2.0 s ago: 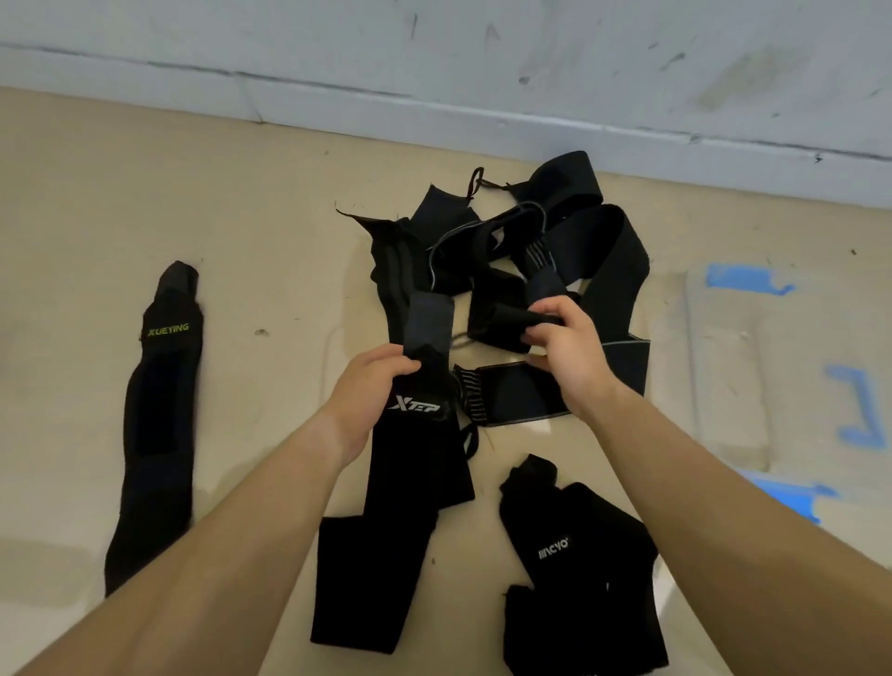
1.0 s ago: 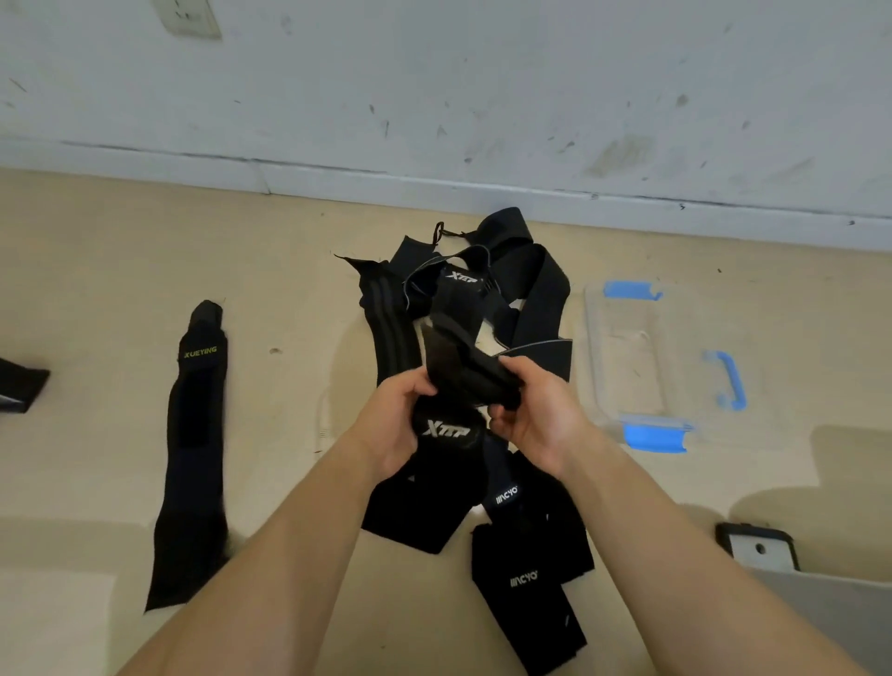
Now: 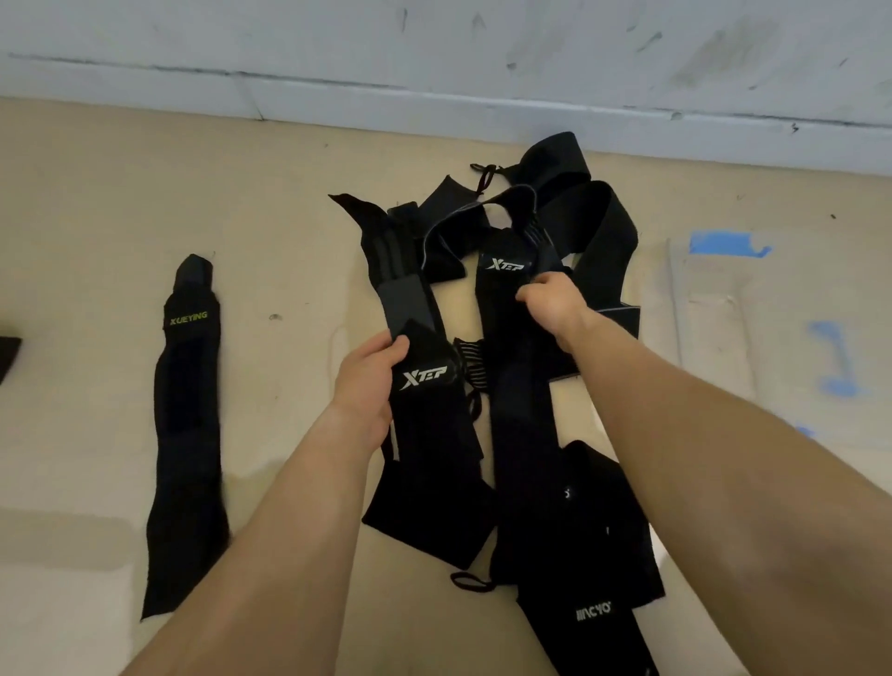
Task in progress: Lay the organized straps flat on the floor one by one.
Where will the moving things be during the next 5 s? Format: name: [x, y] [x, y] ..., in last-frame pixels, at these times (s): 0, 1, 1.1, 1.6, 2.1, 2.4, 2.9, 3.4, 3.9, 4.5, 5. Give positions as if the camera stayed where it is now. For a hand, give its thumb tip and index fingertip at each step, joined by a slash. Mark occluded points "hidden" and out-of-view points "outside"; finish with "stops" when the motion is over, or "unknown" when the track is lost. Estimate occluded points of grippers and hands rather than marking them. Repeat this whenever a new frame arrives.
black XTEP wrist wrap: [435, 453] [436, 419] [426, 410] hidden hidden outside outside outside outside [301, 556] [294, 434]
black XTEP wrist wrap: [519, 397] [540, 380] [570, 382] hidden hidden hidden hidden hidden outside [299, 568] [294, 435]
left hand: [405, 345]/[421, 333] [407, 281]/[428, 272] [402, 259]/[428, 247] unknown
right hand: [518, 298]/[524, 293] [558, 209]/[541, 191] [595, 186]/[563, 179] unknown

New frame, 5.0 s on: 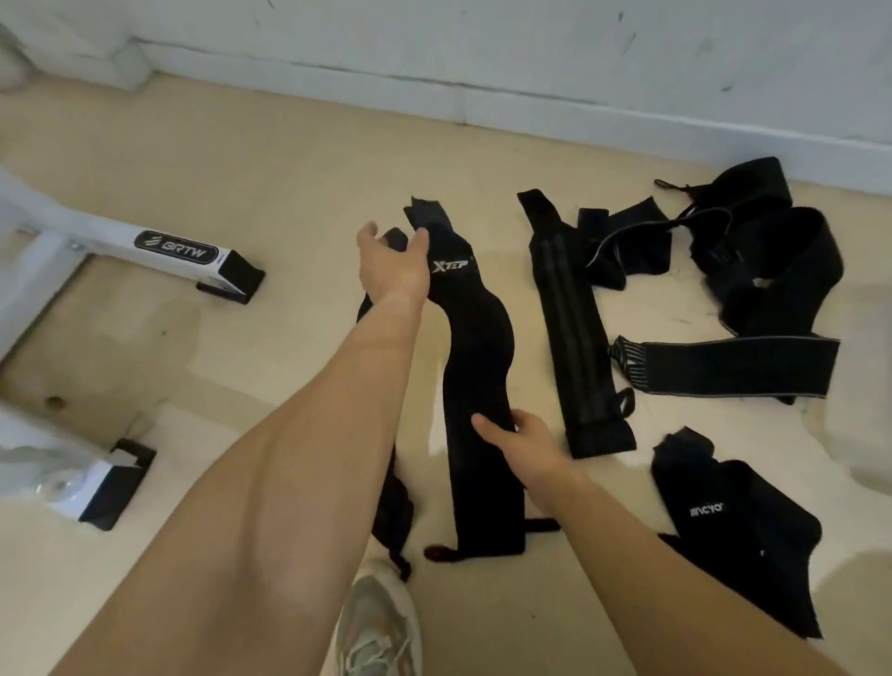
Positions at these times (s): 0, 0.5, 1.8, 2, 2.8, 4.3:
black XTEP wrist wrap: [475, 383] [470, 393] [457, 356] stops
black XTEP wrist wrap: [478, 383] [472, 393] [457, 356] stops
black strap with white edging: [732, 365] [732, 365] [732, 365] [732, 365] [788, 372] outside
left hand: [422, 235]/[387, 227] [500, 401]/[489, 350] [648, 425]/[637, 388] [681, 405]/[689, 384] [761, 378]/[749, 389] [879, 446]/[860, 348]
right hand: [472, 417]/[478, 419] [484, 507]/[484, 466] [705, 481]/[695, 467] [743, 465]/[728, 449] [744, 436]/[767, 369] outside

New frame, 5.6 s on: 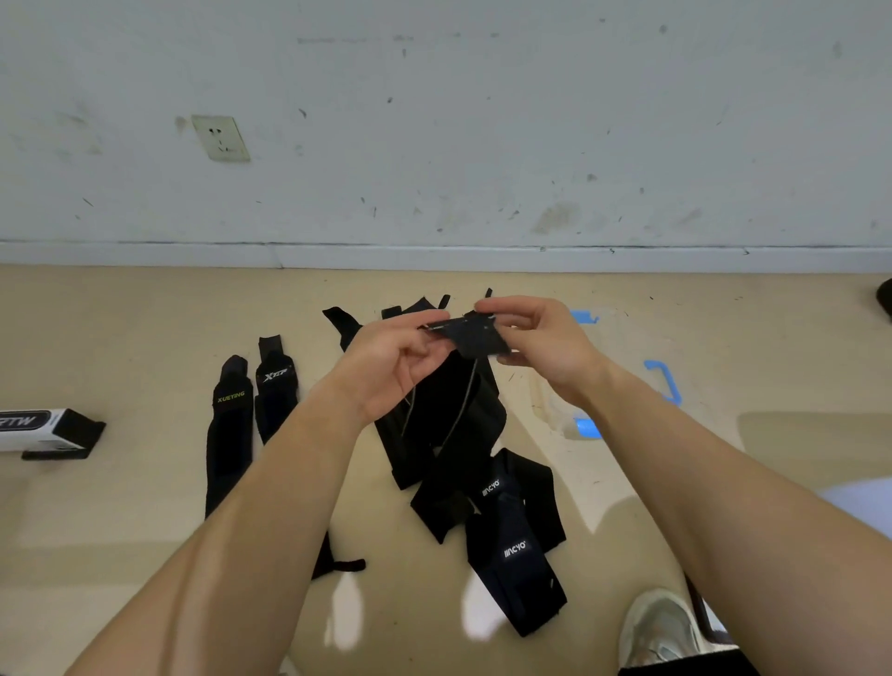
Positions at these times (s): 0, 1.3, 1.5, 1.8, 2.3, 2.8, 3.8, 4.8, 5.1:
black strap with white edging: [453, 376] [380, 530] [380, 523] [388, 516] [394, 506] [387, 453] [411, 438] [423, 353] [408, 366]
black strap with white edging: [441, 307] [441, 307] [441, 307] [411, 375] [414, 374] [420, 361] [494, 351] [477, 358] [455, 367]
left hand: [424, 354]/[448, 322] [372, 440]/[376, 434] [378, 420]/[382, 414] [384, 404]/[388, 403] [413, 386]/[414, 391] [412, 368]/[421, 372] [428, 355]/[444, 357] [419, 258]/[429, 292] [413, 260]/[440, 271]
right hand: [488, 334]/[475, 315] [456, 470]/[460, 473] [458, 424]/[454, 414] [417, 404]/[419, 383] [439, 397]/[435, 398] [451, 339]/[443, 368] [524, 236]/[544, 237] [444, 239]/[465, 246] [437, 262]/[455, 235]

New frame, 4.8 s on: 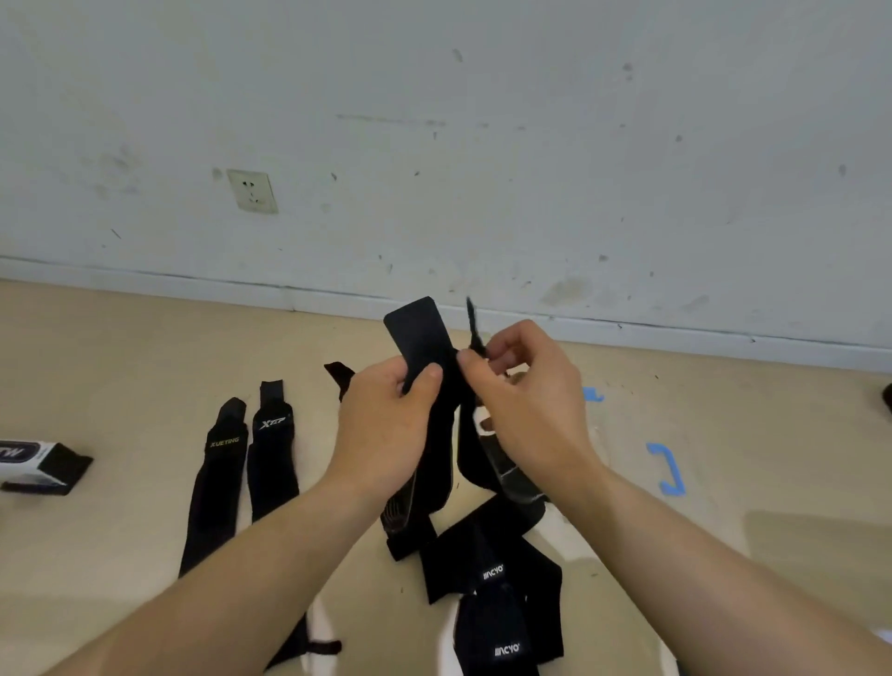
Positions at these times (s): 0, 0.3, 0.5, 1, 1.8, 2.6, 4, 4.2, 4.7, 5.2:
black strap with white edging: [429, 453] [407, 471] [413, 468] [416, 461] [426, 469] [308, 577] [318, 487] [317, 482] [343, 500] [343, 500]
black strap with white edging: [481, 446] [452, 455] [452, 450] [435, 455] [437, 457] [323, 564] [316, 487] [315, 483] [342, 500] [342, 500]
left hand: [434, 360]/[441, 391] [429, 362]/[455, 375] [415, 359]/[452, 365] [423, 368]/[457, 351] [438, 371]/[459, 360] [311, 413]/[324, 408] [345, 519]/[329, 481] [342, 504]/[328, 474] [449, 533]/[453, 524] [479, 595]/[481, 545]
right hand: [462, 347]/[481, 355] [453, 368]/[473, 342] [463, 364]/[479, 345] [465, 353]/[468, 355] [466, 354]/[481, 365] [341, 468]/[335, 467] [358, 587]/[353, 568] [364, 569]/[355, 556] [492, 546]/[481, 542] [516, 592]/[527, 582]

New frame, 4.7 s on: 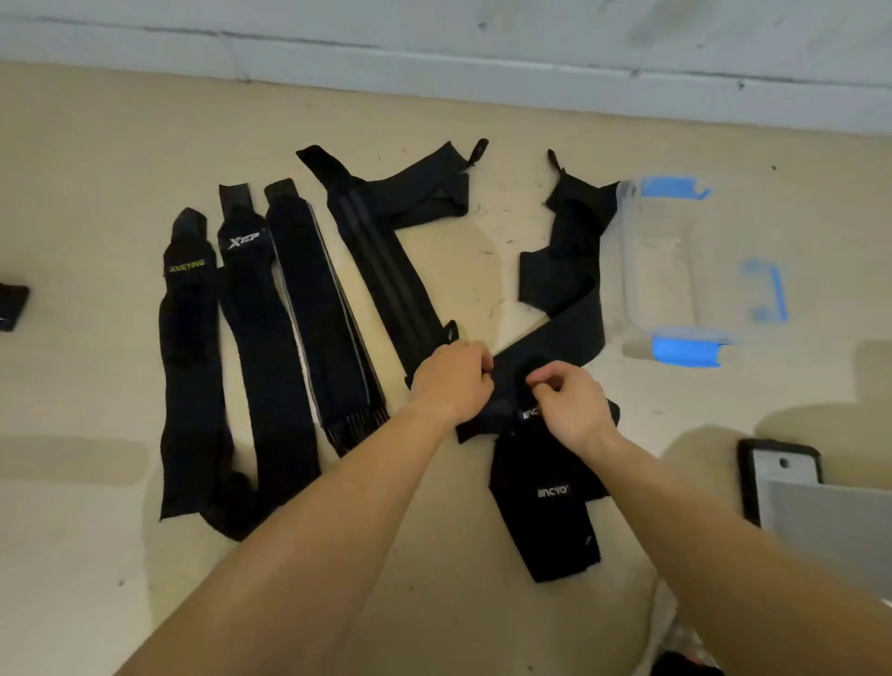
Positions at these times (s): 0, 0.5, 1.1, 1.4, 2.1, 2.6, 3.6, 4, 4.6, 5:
black INCYO wrist wrap: [551, 418] [560, 416] [585, 427] [589, 396] [521, 333] [487, 296] [340, 75] [475, 71] [525, 319] [778, 286]
black INCYO wrist wrap: [546, 509] [546, 509] [546, 509] [546, 509] [514, 460] [506, 434] outside outside [838, 170] outside
left hand: [483, 371]/[487, 361] [518, 436]/[521, 382] [483, 424]/[500, 380] [530, 359]/[546, 390] [517, 300]/[520, 263] [467, 272]/[455, 234] outside outside [552, 42]/outside [853, 301]/outside
right hand: [540, 386]/[524, 381] [564, 433]/[576, 421] [596, 418]/[595, 431] [616, 394]/[587, 384] [521, 457]/[536, 428] [507, 447]/[515, 445] unknown

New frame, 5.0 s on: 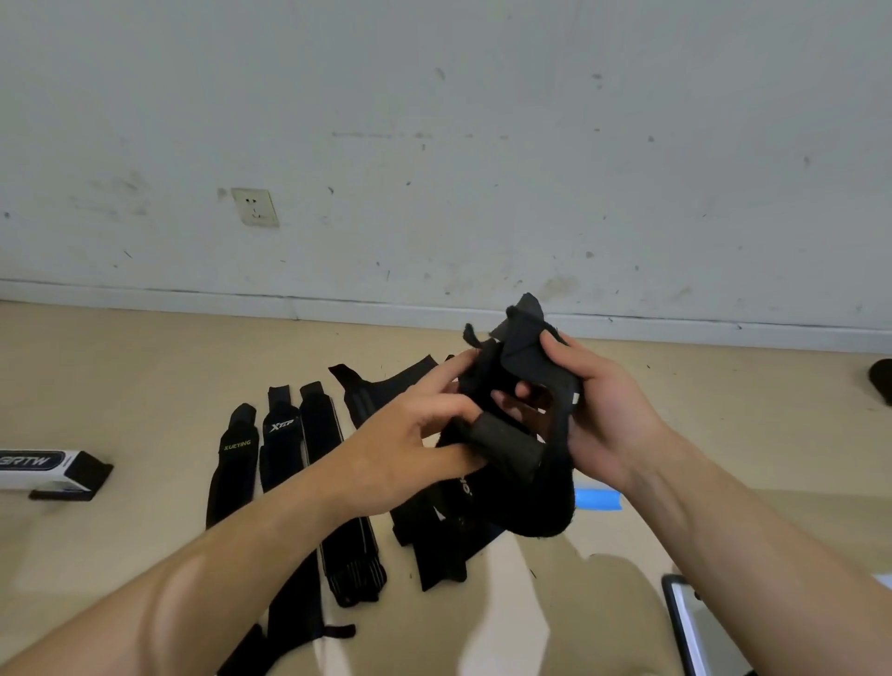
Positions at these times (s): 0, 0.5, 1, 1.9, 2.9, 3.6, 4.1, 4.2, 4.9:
black INCYO wrist wrap: [481, 446] [410, 476] [428, 431] [469, 453] [467, 457] [450, 473] [395, 517] [389, 541] [378, 578]
black INCYO wrist wrap: [544, 404] [566, 401] [536, 435] [489, 449] [478, 454] [452, 478] [394, 520] [389, 543] [379, 576]
left hand: [483, 448]/[493, 444] [409, 395]/[419, 393] [423, 374]/[435, 351] [460, 378]/[500, 363] [454, 368]/[473, 349] [396, 337]/[399, 324] [336, 398]/[332, 384] [343, 443]/[342, 422] [360, 497]/[367, 484]
right hand: [530, 337]/[506, 327] [567, 321]/[549, 319] [530, 353]/[511, 319] [490, 377]/[499, 369] [497, 355]/[454, 386] [441, 428]/[423, 425] [405, 556]/[408, 566] [400, 584]/[410, 602] [400, 520]/[390, 492]

